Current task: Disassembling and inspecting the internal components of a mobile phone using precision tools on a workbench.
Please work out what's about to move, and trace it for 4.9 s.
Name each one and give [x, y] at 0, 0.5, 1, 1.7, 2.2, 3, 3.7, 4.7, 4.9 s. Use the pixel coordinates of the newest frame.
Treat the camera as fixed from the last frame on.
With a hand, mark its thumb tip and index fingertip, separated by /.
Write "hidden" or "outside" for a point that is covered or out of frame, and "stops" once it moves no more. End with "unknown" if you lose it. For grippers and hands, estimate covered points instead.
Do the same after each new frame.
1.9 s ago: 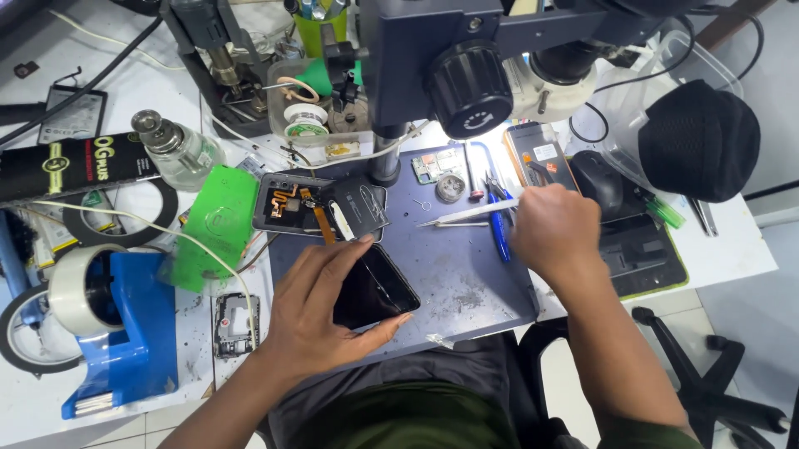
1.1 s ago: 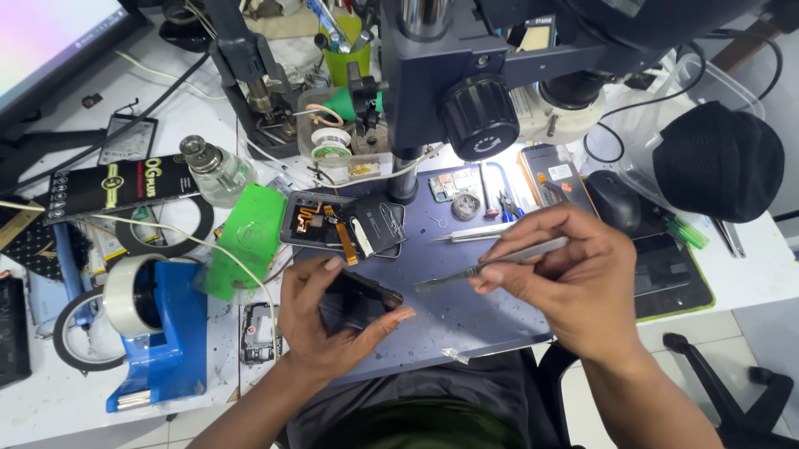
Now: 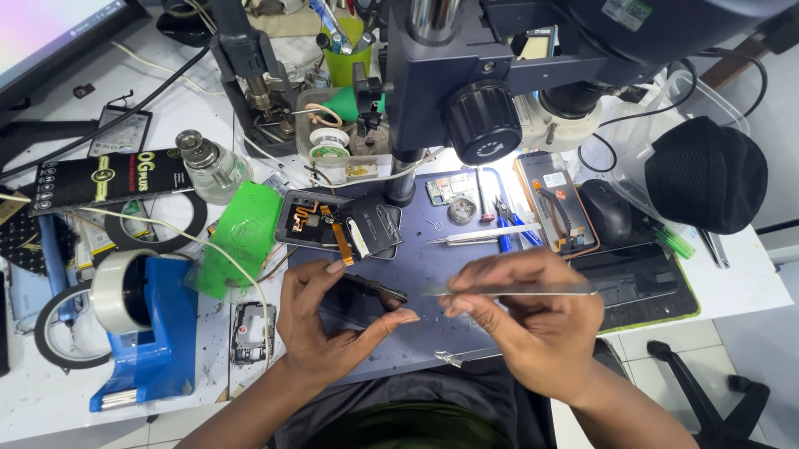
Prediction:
black phone screen assembly: [356, 299] [360, 300] [361, 301] [380, 243] [381, 237] [380, 242] [353, 249] [405, 264] [405, 269]
flat metal pry tool: [509, 289] [497, 304] [497, 304] [478, 218] [481, 232] [488, 234] [446, 300] [502, 241] [511, 254]
left hand: [412, 312]/[337, 269] [413, 315]/[341, 271] [410, 316]/[344, 273] [406, 258]/[374, 204] [410, 248]/[391, 212] [414, 253]/[395, 221] [326, 219]/[290, 209] [431, 290]/[396, 234] [432, 292]/[404, 240]
right hand: [456, 302]/[479, 283] [454, 305]/[444, 291] [453, 305]/[442, 290] [452, 218]/[439, 228] [450, 231]/[435, 241] [453, 233]/[436, 242] [409, 290]/[414, 273] [464, 239]/[453, 230] [465, 245]/[458, 238]

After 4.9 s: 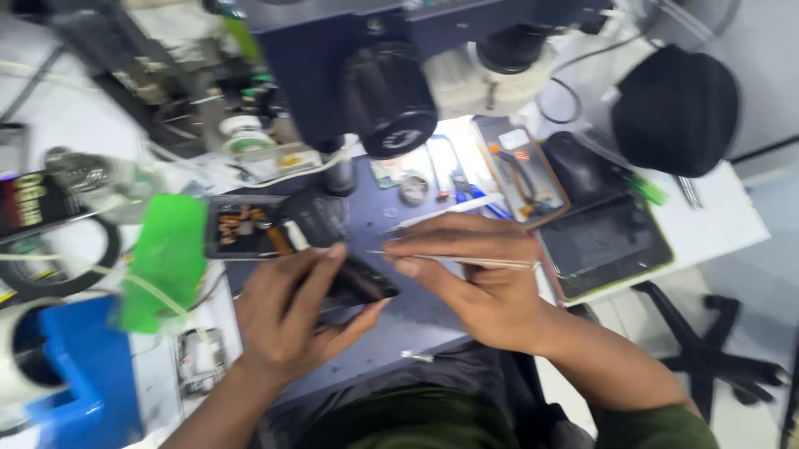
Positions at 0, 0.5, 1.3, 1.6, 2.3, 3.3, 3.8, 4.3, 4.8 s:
black phone screen assembly: [343, 282] [335, 282] [329, 281] [326, 284] [329, 289] [321, 297] [318, 298] [310, 296] [277, 294]
flat metal pry tool: [456, 259] [446, 248] [423, 212] [426, 215] [444, 245] [445, 255] [441, 264] [441, 277] [431, 282]
left hand: [381, 301]/[336, 250] [385, 297]/[339, 246] [381, 280]/[340, 234] [382, 287]/[335, 253] [381, 291]/[331, 270] [381, 298]/[337, 278] [383, 307]/[340, 282] [381, 301]/[331, 300] [346, 285]/[330, 303]
right hand: [399, 256]/[391, 247] [401, 262]/[392, 247] [388, 233]/[378, 226] [391, 241]/[381, 234] [398, 261]/[389, 248] [395, 269]/[387, 258] [394, 276]/[383, 267] [388, 291]/[374, 285] [378, 290]/[366, 290]

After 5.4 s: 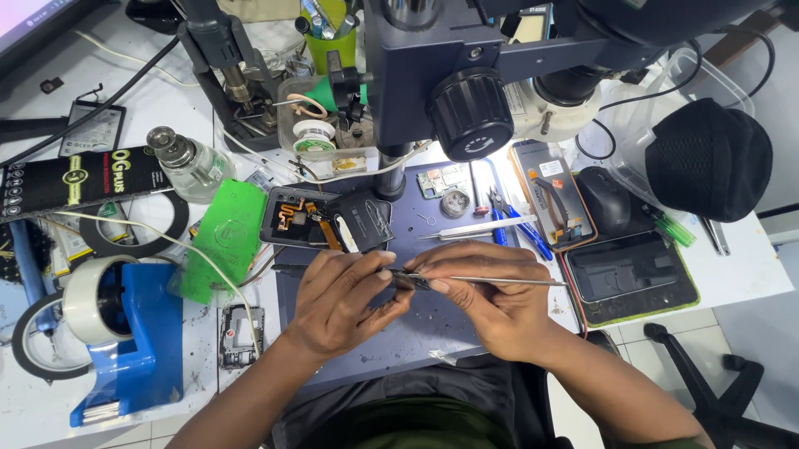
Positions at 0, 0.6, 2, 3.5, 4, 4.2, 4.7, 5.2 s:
black phone screen assembly: [353, 274] [182, 242] [252, 257] [388, 286] [388, 286] [388, 286] [387, 293] [381, 300]
flat metal pry tool: [484, 279] [431, 238] [361, 202] [489, 239] [489, 238] [494, 223] [483, 223] [472, 236]
left hand: [410, 279]/[393, 275] [267, 252]/[99, 240] [322, 283]/[221, 203] [421, 299]/[414, 256] [424, 303]/[413, 252] [421, 315]/[407, 248] [417, 325]/[399, 252] [422, 334]/[407, 272]
right hand: [433, 276]/[422, 274] [380, 253]/[373, 252] [356, 198]/[353, 202] [479, 239]/[462, 252] [482, 237]/[463, 246] [483, 221]/[472, 225] [468, 220]/[460, 224] [455, 237]/[448, 235]

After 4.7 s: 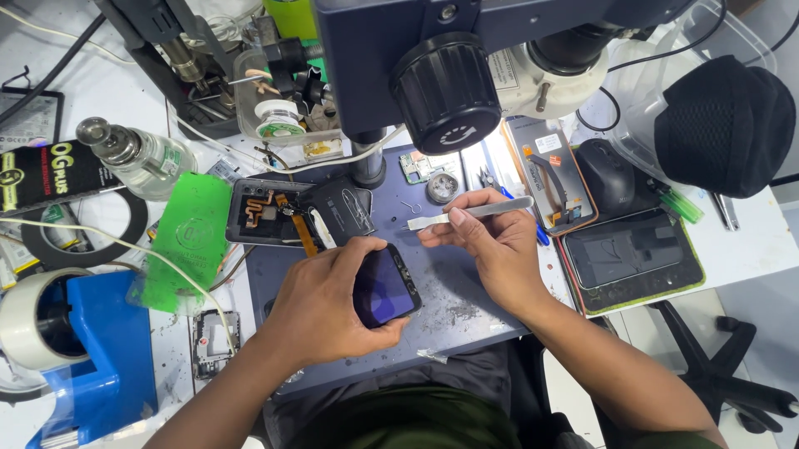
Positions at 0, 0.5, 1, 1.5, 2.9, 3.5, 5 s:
black phone screen assembly: [368, 292] [360, 303] [329, 322] [360, 283] [362, 291] [362, 295] [321, 275]
flat metal pry tool: [471, 213] [459, 229] [447, 251] [487, 234] [477, 249] [473, 260] [467, 262]
left hand: [403, 325]/[381, 246] [406, 339]/[389, 270] [371, 276]/[397, 275] [415, 303]/[384, 248] [416, 307]/[385, 254] [419, 314]/[382, 257] [385, 279]/[380, 277]
right hand: [453, 211]/[445, 214] [439, 231]/[431, 229] [424, 250]/[415, 250] [471, 234]/[448, 236] [460, 250]/[440, 245] [458, 262]/[440, 252] [446, 264]/[427, 267]

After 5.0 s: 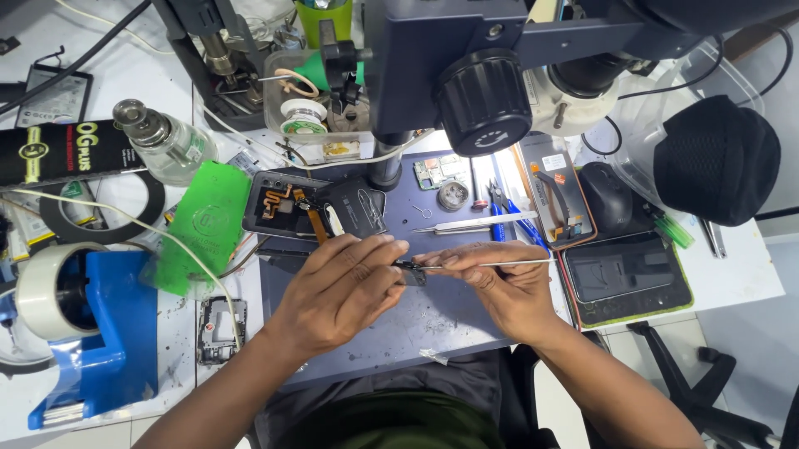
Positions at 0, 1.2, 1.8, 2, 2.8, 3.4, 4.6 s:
black phone screen assembly: [343, 266] [335, 255] [331, 256] [343, 255] [346, 264] [346, 268] [360, 269]
flat metal pry tool: [481, 264] [470, 298] [452, 316] [461, 291] [463, 284] [459, 287] [472, 288]
left hand: [404, 274]/[399, 272] [386, 263]/[400, 252] [387, 262]/[398, 254] [384, 269]/[400, 237] [384, 270]/[379, 249] [380, 272]/[381, 251] [366, 269]/[343, 257]
right hand: [461, 264]/[442, 266] [435, 289]/[419, 283] [420, 298]/[404, 288] [431, 280]/[412, 272] [431, 275]/[416, 276] [421, 281]/[410, 279] [432, 281]/[424, 284]

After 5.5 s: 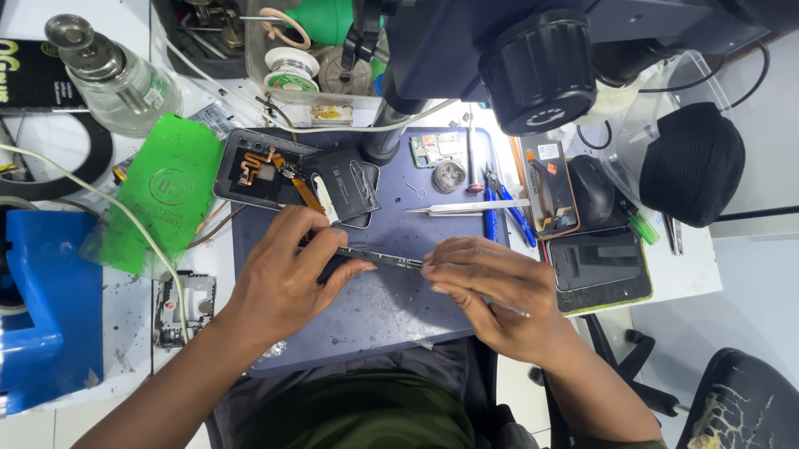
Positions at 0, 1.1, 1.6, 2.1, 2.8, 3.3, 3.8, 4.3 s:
black phone screen assembly: [353, 258] [370, 249] [388, 231] [340, 243] [369, 254] stops
flat metal pry tool: [472, 291] [460, 249] [453, 176] [455, 179] [476, 222] [480, 217] [479, 219] [473, 209]
silver tweezers: [468, 207] [517, 212] [215, 60] [111, 47] [415, 254] [418, 257] [427, 258] [443, 250]
left hand: [365, 253]/[343, 247] [370, 260]/[331, 235] [343, 258]/[326, 210] [351, 246]/[321, 196] [364, 255]/[341, 235] stops
right hand: [431, 276]/[418, 282] [531, 225]/[533, 232] [294, 130]/[273, 149] [168, 65]/[170, 69] [465, 273]/[450, 257] [470, 269]/[450, 255] [483, 273]/[458, 254] [489, 261]/[466, 247]

